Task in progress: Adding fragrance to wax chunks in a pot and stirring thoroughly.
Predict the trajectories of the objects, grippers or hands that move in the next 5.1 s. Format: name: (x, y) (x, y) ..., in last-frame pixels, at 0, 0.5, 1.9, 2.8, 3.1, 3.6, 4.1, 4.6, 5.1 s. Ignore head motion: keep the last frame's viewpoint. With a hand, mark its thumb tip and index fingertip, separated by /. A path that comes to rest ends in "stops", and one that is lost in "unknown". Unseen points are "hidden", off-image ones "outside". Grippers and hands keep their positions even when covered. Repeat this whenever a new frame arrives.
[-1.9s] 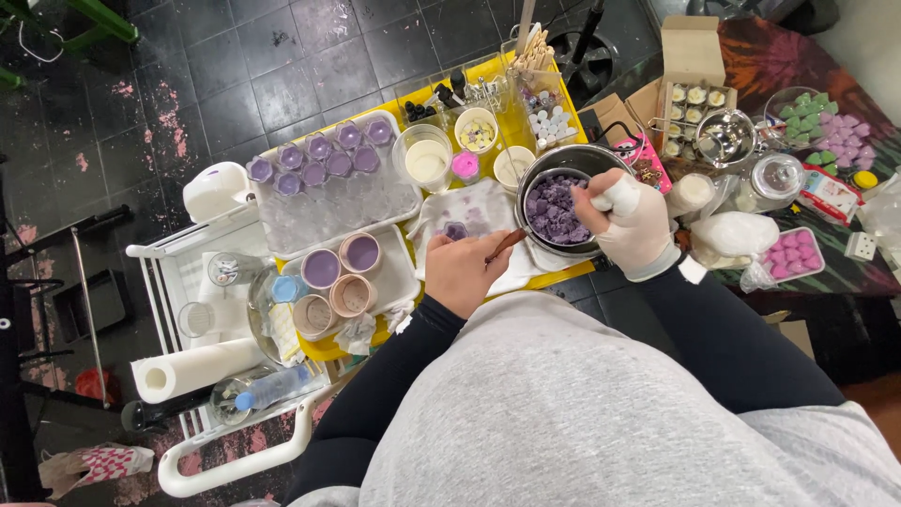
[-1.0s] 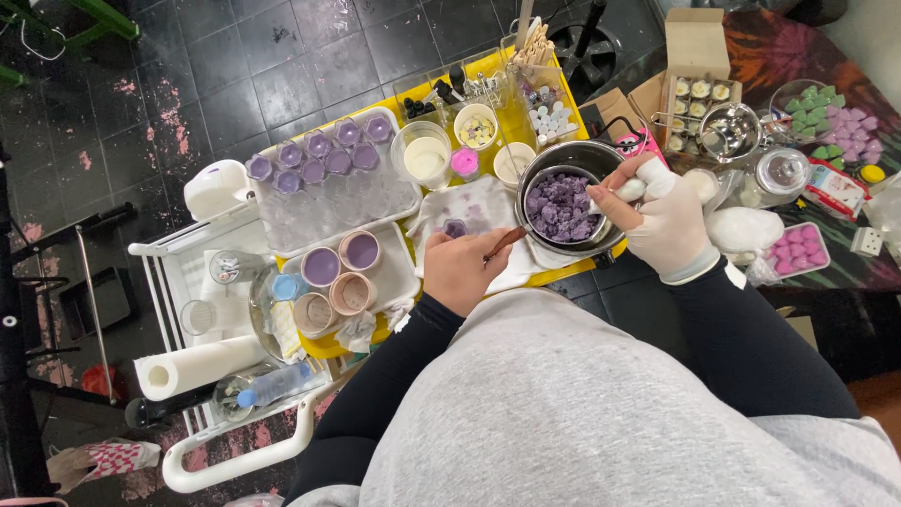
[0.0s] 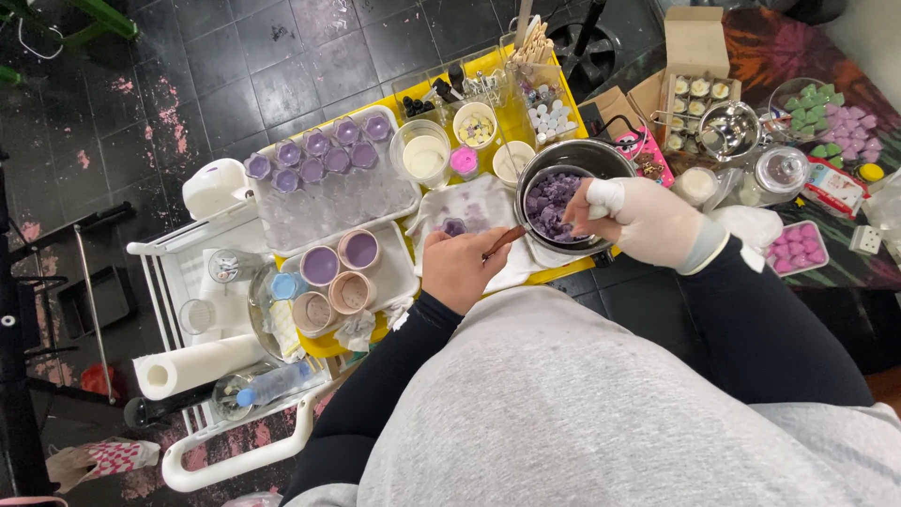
metal spoon with white handle: (588, 215) (628, 178) (619, 173) (608, 194) (616, 179) (626, 182) (615, 194) (625, 177) (617, 227)
right hand: (579, 229)/(576, 221) (617, 183)/(636, 167) (612, 144)/(625, 147) (591, 199)/(606, 184) (605, 156)/(620, 158) (631, 154)/(646, 157) (603, 204)/(624, 191) (622, 159)/(636, 162) (609, 224)/(620, 218)

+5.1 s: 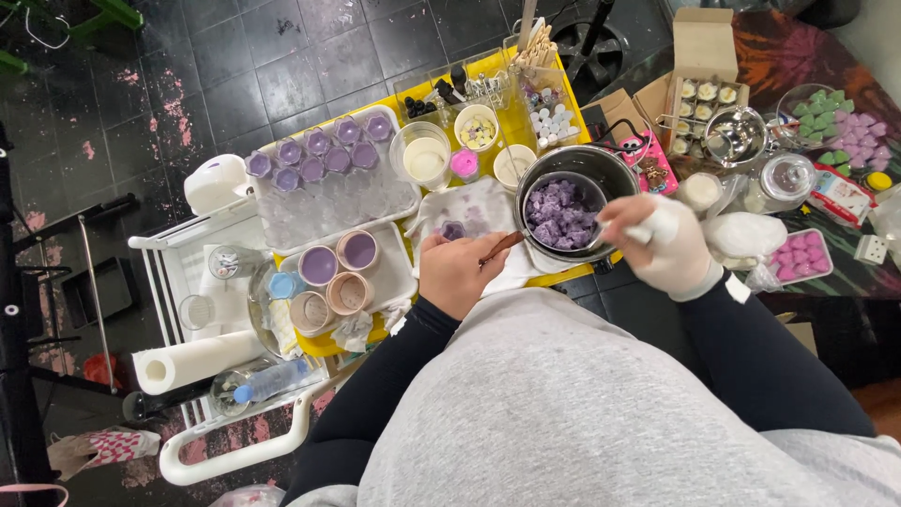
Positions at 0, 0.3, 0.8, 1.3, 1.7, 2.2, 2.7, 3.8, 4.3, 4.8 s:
metal spoon with white handle: (619, 230) (635, 242) (632, 188) (625, 171) (608, 161) (575, 172) (617, 184) (608, 164) (590, 162) (610, 192)
right hand: (611, 227)/(623, 221) (614, 255)/(624, 251) (626, 166)/(640, 172) (625, 142)/(642, 146) (603, 141)/(614, 136) (564, 187)/(563, 179) (591, 190)/(603, 183) (611, 138)/(617, 143) (580, 170)/(585, 155) (599, 205)/(605, 194)

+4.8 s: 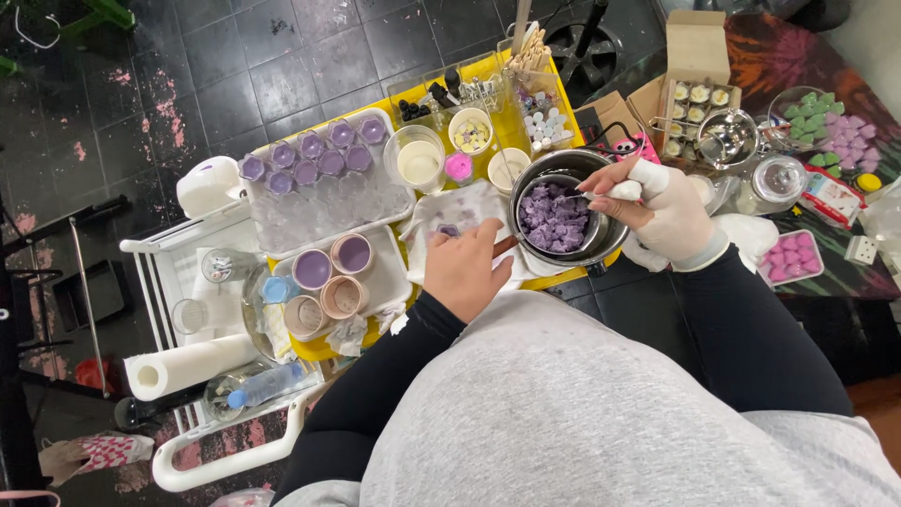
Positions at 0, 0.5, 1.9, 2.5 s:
metal spoon with white handle: (605, 193) (614, 208) (572, 221) (596, 222)
left hand: (509, 260)/(497, 234) (520, 247)/(505, 250) (491, 254)/(476, 256) (499, 247)/(486, 252)
right hand: (595, 206)/(601, 194) (597, 220)/(615, 203) (557, 233)/(565, 222) (585, 227)/(599, 214)

